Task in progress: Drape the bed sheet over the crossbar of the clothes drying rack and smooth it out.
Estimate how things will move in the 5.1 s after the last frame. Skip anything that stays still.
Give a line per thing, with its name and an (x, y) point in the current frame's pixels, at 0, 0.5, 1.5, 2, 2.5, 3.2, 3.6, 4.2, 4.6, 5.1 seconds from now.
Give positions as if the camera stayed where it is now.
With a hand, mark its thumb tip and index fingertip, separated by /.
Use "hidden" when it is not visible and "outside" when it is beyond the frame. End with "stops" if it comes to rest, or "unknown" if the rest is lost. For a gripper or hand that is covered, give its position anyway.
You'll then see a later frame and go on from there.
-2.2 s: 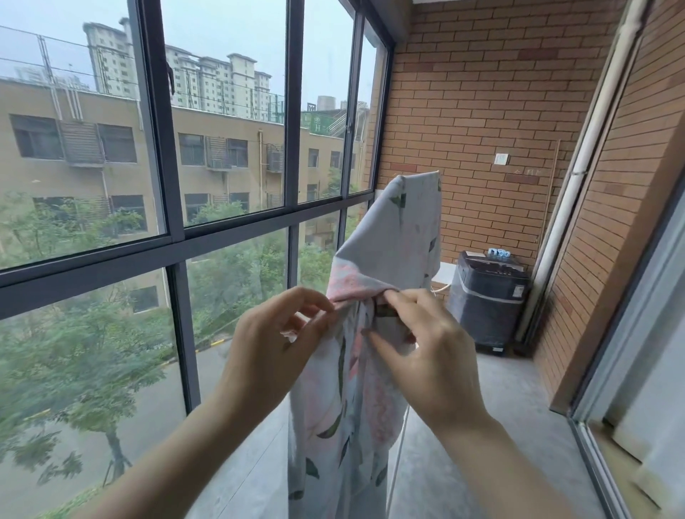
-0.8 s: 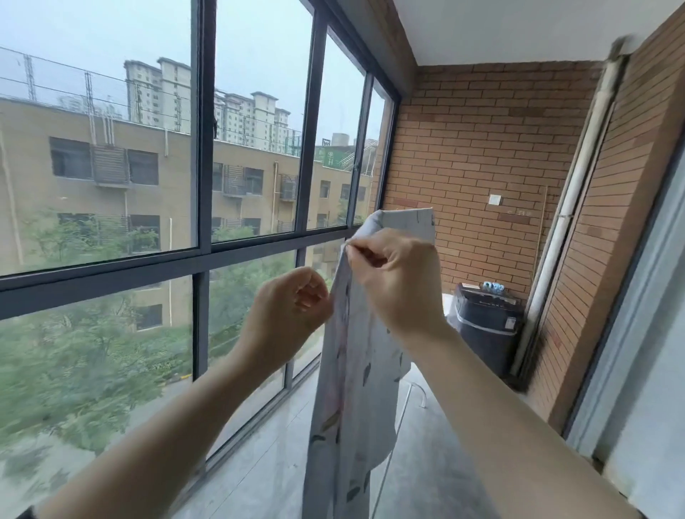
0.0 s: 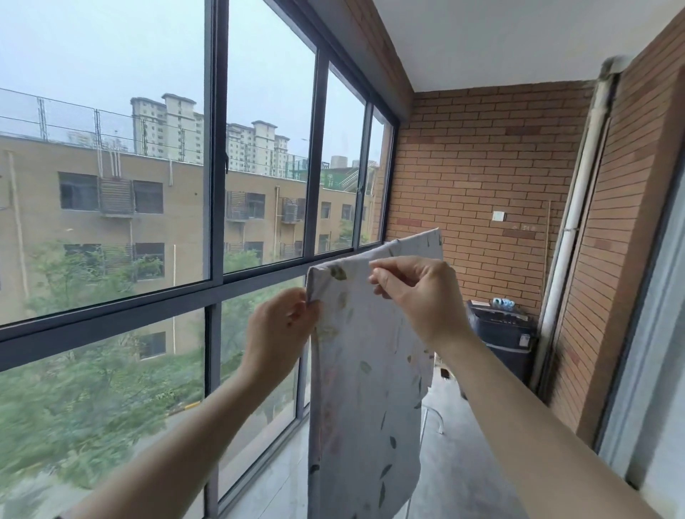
white floral bed sheet: (369, 369) (356, 357) (337, 327) (346, 337) (377, 371) (396, 366) (387, 362) (395, 355) stops
left hand: (321, 303)/(315, 315) (292, 261)/(297, 266) (253, 228)/(266, 237) (290, 262)/(286, 274) (338, 311)/(339, 317) (366, 266)/(365, 271) (333, 271)/(331, 272) (315, 380)/(318, 388) (360, 439)/(358, 436) (494, 482)/(496, 477)
right hand: (378, 271)/(373, 263) (400, 273)/(397, 265) (382, 234)/(381, 240) (377, 247)/(370, 254) (407, 362)/(401, 340) (365, 454)/(386, 465) (369, 458)/(379, 475) (373, 488)/(380, 512) (451, 479)/(454, 497) (596, 500)/(595, 503)

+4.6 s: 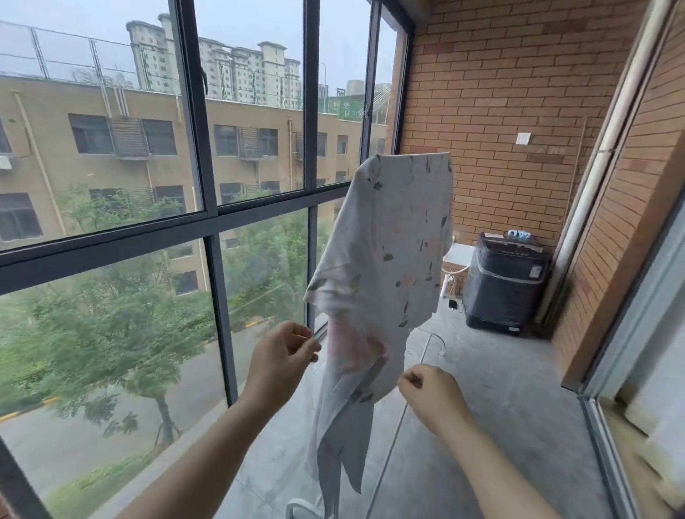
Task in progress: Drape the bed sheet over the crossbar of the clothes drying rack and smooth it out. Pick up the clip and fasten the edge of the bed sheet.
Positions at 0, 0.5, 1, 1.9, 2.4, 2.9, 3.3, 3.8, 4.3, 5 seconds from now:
left hand: (314, 342)/(312, 340) (448, 383)/(450, 379) (540, 366)/(534, 364) (573, 277)/(574, 276) (556, 250)/(556, 248) (546, 233)/(546, 233) (541, 226)/(541, 226) (525, 217)/(525, 217) (530, 214)/(529, 214) (517, 219)/(517, 219)
right hand: (403, 379)/(403, 393) (547, 401)/(545, 402) (588, 388)/(586, 386) (608, 283)/(603, 281) (584, 257)/(579, 256) (570, 237)/(566, 237) (562, 227)/(559, 227) (543, 220)/(541, 219) (547, 217)/(545, 217) (537, 224)/(535, 224)

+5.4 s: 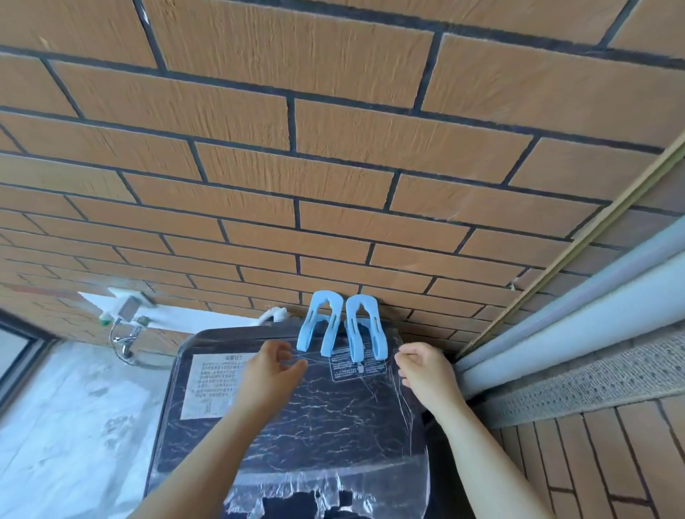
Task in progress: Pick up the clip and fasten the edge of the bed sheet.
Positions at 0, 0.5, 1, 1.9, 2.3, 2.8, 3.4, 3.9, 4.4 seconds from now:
large light blue clip: (320, 320) (320, 321) (300, 386) (300, 403) (286, 394) (248, 491) hidden hidden hidden
large light blue clip: (365, 325) (363, 325) (360, 384) (363, 392) (378, 391) (373, 403) hidden hidden hidden
left hand: (304, 355)/(290, 345) (312, 332)/(304, 344) (291, 418)/(281, 431) (300, 384)/(295, 393) (297, 383)/(265, 374) (272, 474)/(232, 458) unknown
right hand: (396, 353)/(395, 349) (373, 345)/(379, 361) (365, 421)/(376, 438) (367, 389)/(377, 394) (378, 396)/(382, 377) (375, 396)/(363, 375) unknown

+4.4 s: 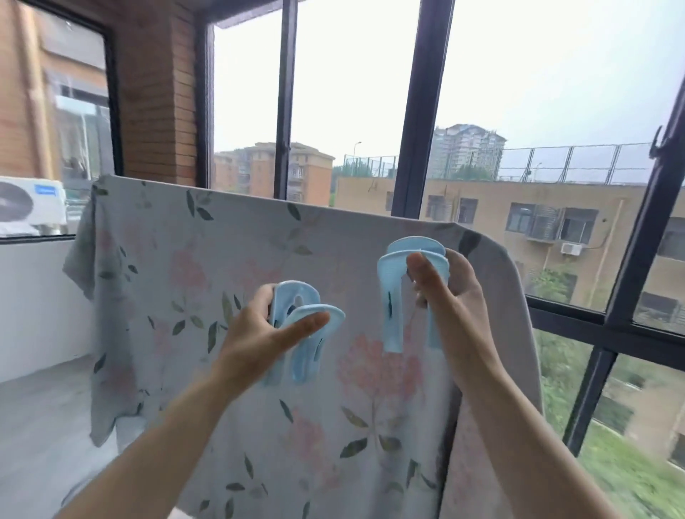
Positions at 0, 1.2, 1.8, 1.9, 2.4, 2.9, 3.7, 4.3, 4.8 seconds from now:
large light blue clip: (302, 331) (340, 237) (340, 237) (340, 238) (314, 247) (178, 236) (51, 210) (50, 196) (82, 173)
large light blue clip: (412, 291) (419, 173) (411, 204) (413, 204) (394, 196) (394, 196) hidden hidden hidden
left hand: (321, 318)/(303, 294) (355, 225)/(361, 210) (356, 225)/(361, 209) (356, 226)/(363, 207) (319, 237)/(319, 221) (179, 224)/(185, 208) (48, 201)/(54, 188) (45, 188)/(59, 179) (73, 167)/(90, 158)
right hand: (410, 258)/(416, 252) (422, 124)/(430, 144) (396, 147)/(416, 176) (404, 153)/(423, 176) (384, 187)/(386, 155) (236, 196)/(234, 177) (110, 183)/(112, 171) (119, 179)/(130, 166) (142, 184)/(147, 187)

